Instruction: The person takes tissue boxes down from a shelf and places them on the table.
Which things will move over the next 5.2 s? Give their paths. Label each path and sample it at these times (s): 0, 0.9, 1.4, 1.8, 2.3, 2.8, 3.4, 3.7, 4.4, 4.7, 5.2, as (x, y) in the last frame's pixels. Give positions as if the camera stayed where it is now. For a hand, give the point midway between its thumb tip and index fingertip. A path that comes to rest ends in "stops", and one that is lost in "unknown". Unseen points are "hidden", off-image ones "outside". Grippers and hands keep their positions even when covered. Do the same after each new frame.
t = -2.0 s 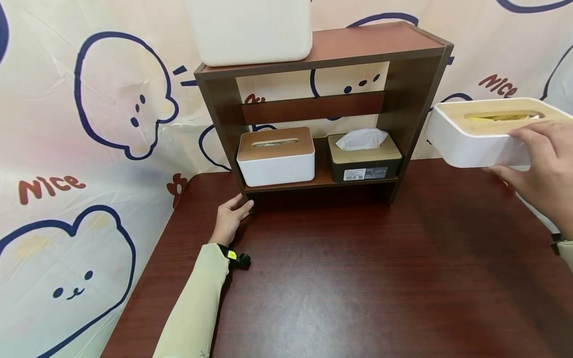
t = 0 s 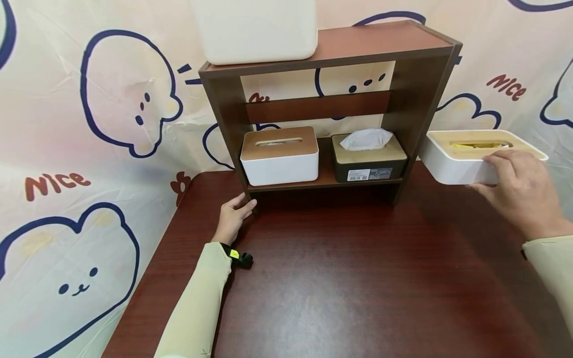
white tissue box with pale wooden lid and yellow pack: (479, 156) (472, 163) (468, 166) (465, 168) (460, 170) (456, 172) (452, 174) (451, 176) stops
right hand: (475, 170) (466, 176) (463, 178) (458, 180) (447, 180) (448, 184) (443, 184) (442, 185) (439, 186) stops

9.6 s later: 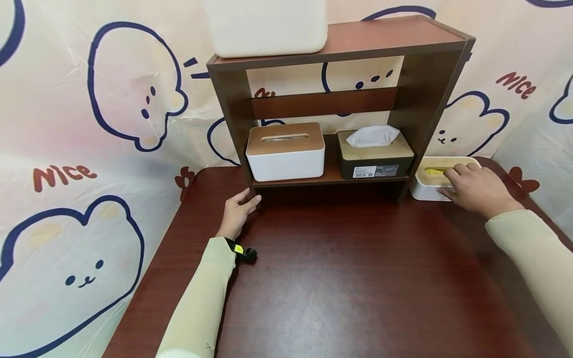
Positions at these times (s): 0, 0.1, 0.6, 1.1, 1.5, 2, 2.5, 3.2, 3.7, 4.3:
right hand: (439, 185) (441, 185) (441, 178) (442, 171) (440, 159) (442, 148) (441, 137) (438, 118) (428, 110) (411, 102)

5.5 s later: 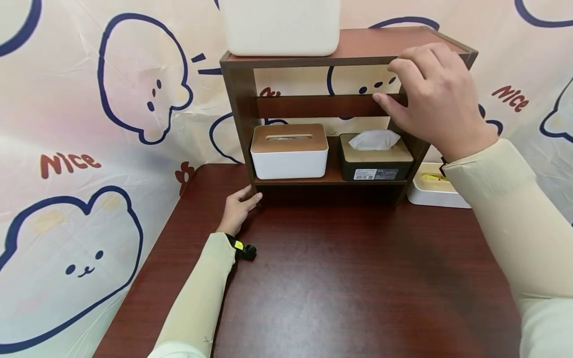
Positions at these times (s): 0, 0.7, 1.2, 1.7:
right hand: (381, 78) (364, 65) (347, 53) (329, 45)

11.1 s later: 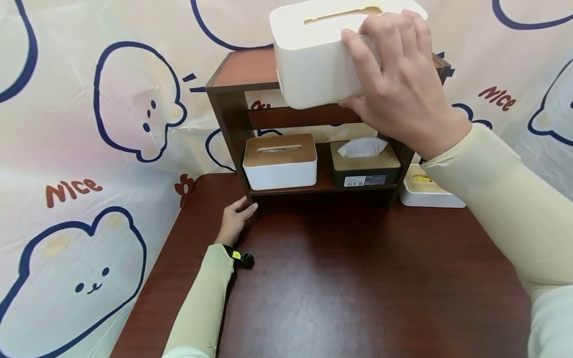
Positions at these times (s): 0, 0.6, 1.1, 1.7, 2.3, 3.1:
large cream-white tissue box: (345, 52) (364, 53) (378, 55) (392, 60) (403, 65) (415, 79)
right hand: (337, 65) (354, 70) (368, 77) (380, 81) (389, 91) (403, 102)

